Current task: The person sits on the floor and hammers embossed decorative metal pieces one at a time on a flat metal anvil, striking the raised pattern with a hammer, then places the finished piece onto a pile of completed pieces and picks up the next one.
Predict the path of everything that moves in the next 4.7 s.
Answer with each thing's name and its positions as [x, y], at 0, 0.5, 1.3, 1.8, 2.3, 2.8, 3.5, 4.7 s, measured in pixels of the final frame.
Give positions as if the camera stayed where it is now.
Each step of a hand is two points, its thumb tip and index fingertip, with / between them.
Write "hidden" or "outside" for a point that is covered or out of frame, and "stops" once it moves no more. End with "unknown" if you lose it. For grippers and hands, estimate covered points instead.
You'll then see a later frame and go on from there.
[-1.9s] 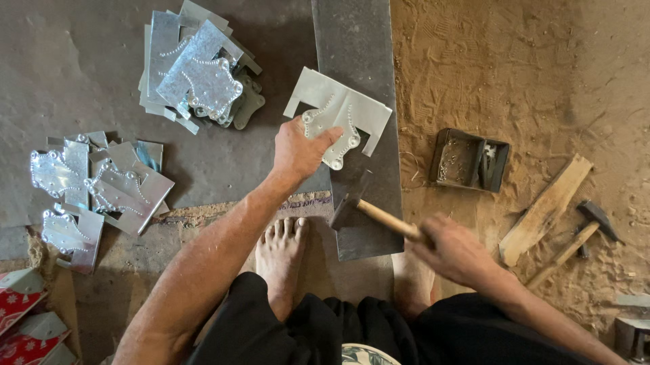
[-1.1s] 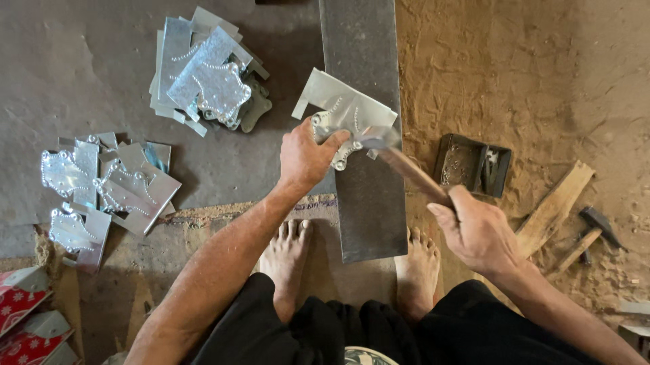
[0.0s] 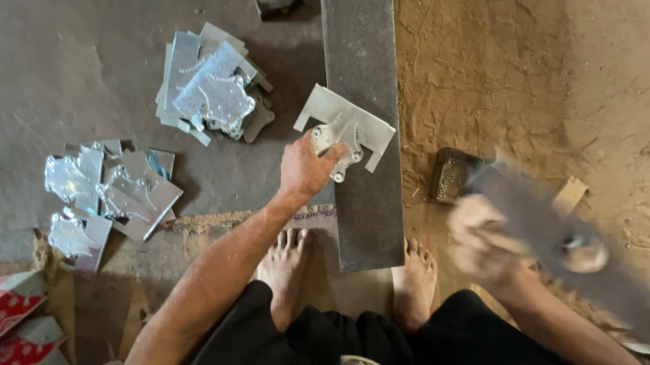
wooden-handled hammer: [538, 246] [402, 242] [402, 242] [402, 242] [398, 229] [404, 185] [443, 170] [403, 233]
embossed silver metal plate: [343, 130] [343, 133] [337, 99] [346, 109] [350, 115] [351, 113] [351, 112] [197, 87]
left hand: [347, 146]/[326, 139] [327, 141]/[316, 148] [337, 119]/[335, 136] [346, 138]/[341, 138] [349, 147]/[339, 148] [350, 148]/[334, 156] [349, 150]/[329, 157] [140, 229]/[140, 175]
right hand: [453, 227]/[453, 231] [443, 230]/[432, 228] [368, 161]/[364, 154] [396, 168]/[386, 164] [415, 245]/[435, 248] [425, 216]/[440, 220] [456, 214]/[443, 217] [440, 194]/[436, 196]

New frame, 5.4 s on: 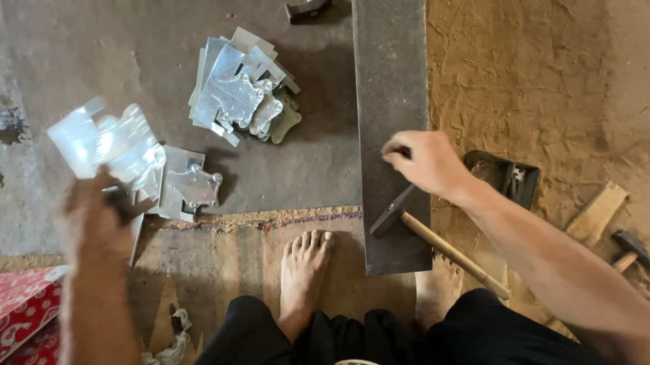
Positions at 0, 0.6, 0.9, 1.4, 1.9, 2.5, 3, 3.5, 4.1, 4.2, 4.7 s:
wooden-handled hammer: [435, 241] [429, 236] [430, 226] [429, 182] [467, 170] [619, 192] [424, 219] [425, 239] stops
embossed silver metal plate: [107, 142] [362, 127] [365, 130] [362, 129] [361, 128] [340, 125] [330, 121] [346, 123] [329, 110] [327, 107] [359, 117]
left hand: [114, 180]/[104, 183] [363, 139]/[359, 128] [361, 143]/[350, 135] [363, 144]/[346, 136] [365, 143]/[345, 133] [326, 147]/[312, 117] [316, 126]/[307, 101] [355, 149]/[322, 99] [344, 139]/[309, 88] [343, 136]/[306, 86] [368, 146]/[340, 93]
right hand: [395, 158]/[391, 152] [421, 232]/[441, 227] [444, 244]/[471, 248] [446, 215]/[468, 222] [480, 199]/[469, 205] [534, 190]/[531, 201] [435, 255]/[444, 264] [481, 218]/[469, 212] [406, 149]/[407, 147] [394, 147]/[398, 143] [427, 185]/[428, 191]

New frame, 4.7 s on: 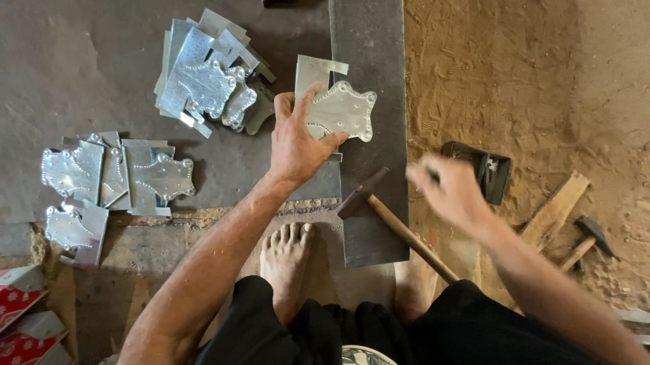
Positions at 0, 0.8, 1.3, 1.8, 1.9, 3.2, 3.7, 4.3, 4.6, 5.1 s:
wooden-handled hammer: [402, 232] [429, 179] [408, 176] [416, 168] [425, 168] [415, 177] [401, 235] [401, 235] [401, 235] [392, 230]
embossed silver metal plate: [333, 108] [339, 111] [342, 107] [340, 106] [340, 107] [348, 101] [359, 133] [312, 109] [350, 124] [365, 134]
left hand: [345, 138]/[316, 83] [345, 145]/[326, 88] [345, 142]/[331, 88] [344, 141]/[329, 88] [344, 142]/[329, 87] [341, 136]/[338, 72] [335, 148]/[313, 129] [301, 144]/[291, 130] [346, 150]/[331, 129] [350, 165]/[349, 94]
right hand: [403, 176]/[404, 182] [441, 213]/[448, 214] [427, 210]/[446, 217] [426, 205]/[449, 212] [433, 201]/[452, 208] [429, 212]/[439, 216] [443, 225]/[428, 213] [437, 195]/[429, 193] [425, 201]/[419, 203] [415, 254]/[428, 250]

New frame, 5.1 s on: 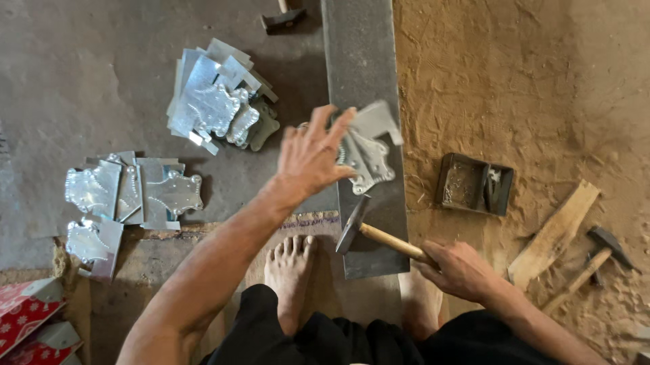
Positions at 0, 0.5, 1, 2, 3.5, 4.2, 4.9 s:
wooden-handled hammer: [394, 242] [425, 195] [414, 194] [400, 242] [404, 229] [415, 188] [407, 191]
embossed silver metal plate: [364, 148] [331, 136] [332, 136] [330, 148] [328, 141] stops
left hand: [350, 178]/[347, 111] [335, 168]/[295, 105] [334, 168]/[294, 107] [318, 170]/[317, 147] [331, 157]/[327, 147] stops
right hand: [418, 266]/[431, 262] [438, 227]/[456, 231] [428, 214]/[446, 225] [444, 227]/[428, 220] [428, 255]/[442, 257] [436, 229]/[444, 225] [438, 228]/[451, 224]

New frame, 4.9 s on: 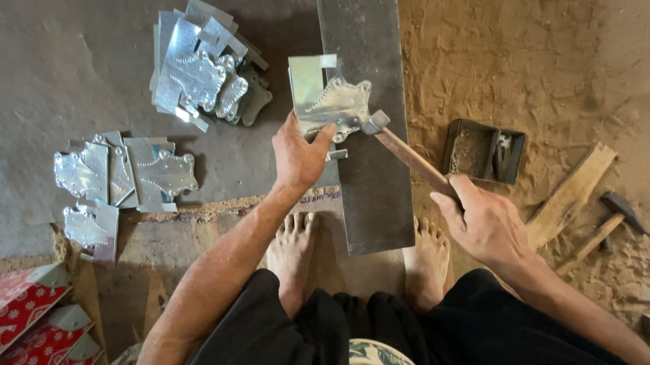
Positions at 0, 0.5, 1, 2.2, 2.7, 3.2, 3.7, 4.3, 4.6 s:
wooden-handled hammer: [411, 159] [590, 193] [414, 225] [414, 225] [414, 225] [410, 214] [433, 169] [403, 161] [455, 138]
embossed silver metal plate: [328, 105] [329, 107] [354, 154] [317, 120] [330, 96] [343, 110] stops
left hand: [331, 127]/[319, 113] [330, 126]/[318, 109] [326, 166]/[336, 148] [312, 154]/[320, 149] [331, 117]/[332, 117] [345, 131]/[334, 124] [346, 129]/[332, 123] [345, 128]/[329, 123] [345, 129]/[325, 124]
right hand: [444, 197]/[457, 192] [514, 217]/[508, 218] [431, 217]/[430, 210] [413, 144]/[407, 139] [391, 141]/[394, 137] [423, 236]/[444, 231] [442, 199]/[451, 195] [433, 188]/[447, 186] [452, 185]/[457, 195]

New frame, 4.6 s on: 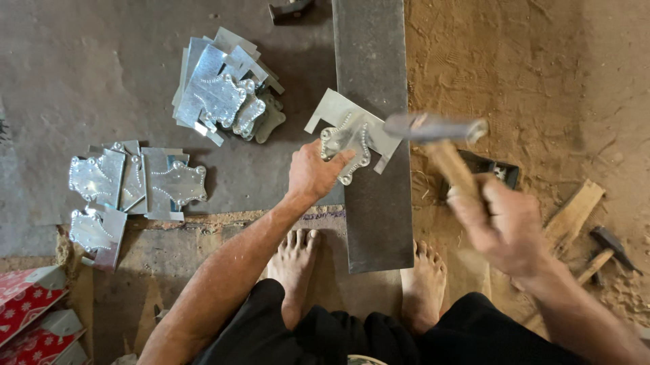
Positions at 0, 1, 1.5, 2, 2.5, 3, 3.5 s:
wooden-handled hammer: [454, 167] [417, 242] [417, 242] [417, 242] [409, 238] [429, 196] [443, 190]
embossed silver metal plate: [354, 134] [342, 119] [329, 98] [335, 103] [347, 123] stops
left hand: [352, 153]/[333, 148] [331, 142]/[327, 161] [334, 121]/[332, 136] [341, 132]/[341, 139] [350, 153]/[345, 152] [351, 154]/[343, 149] [353, 152]/[341, 148]
right hand: [450, 210]/[455, 220] [442, 233]/[428, 235] [404, 174]/[397, 170] [367, 164]/[365, 160] [407, 248]/[425, 231] [439, 226]/[446, 222] [465, 217]/[459, 249]

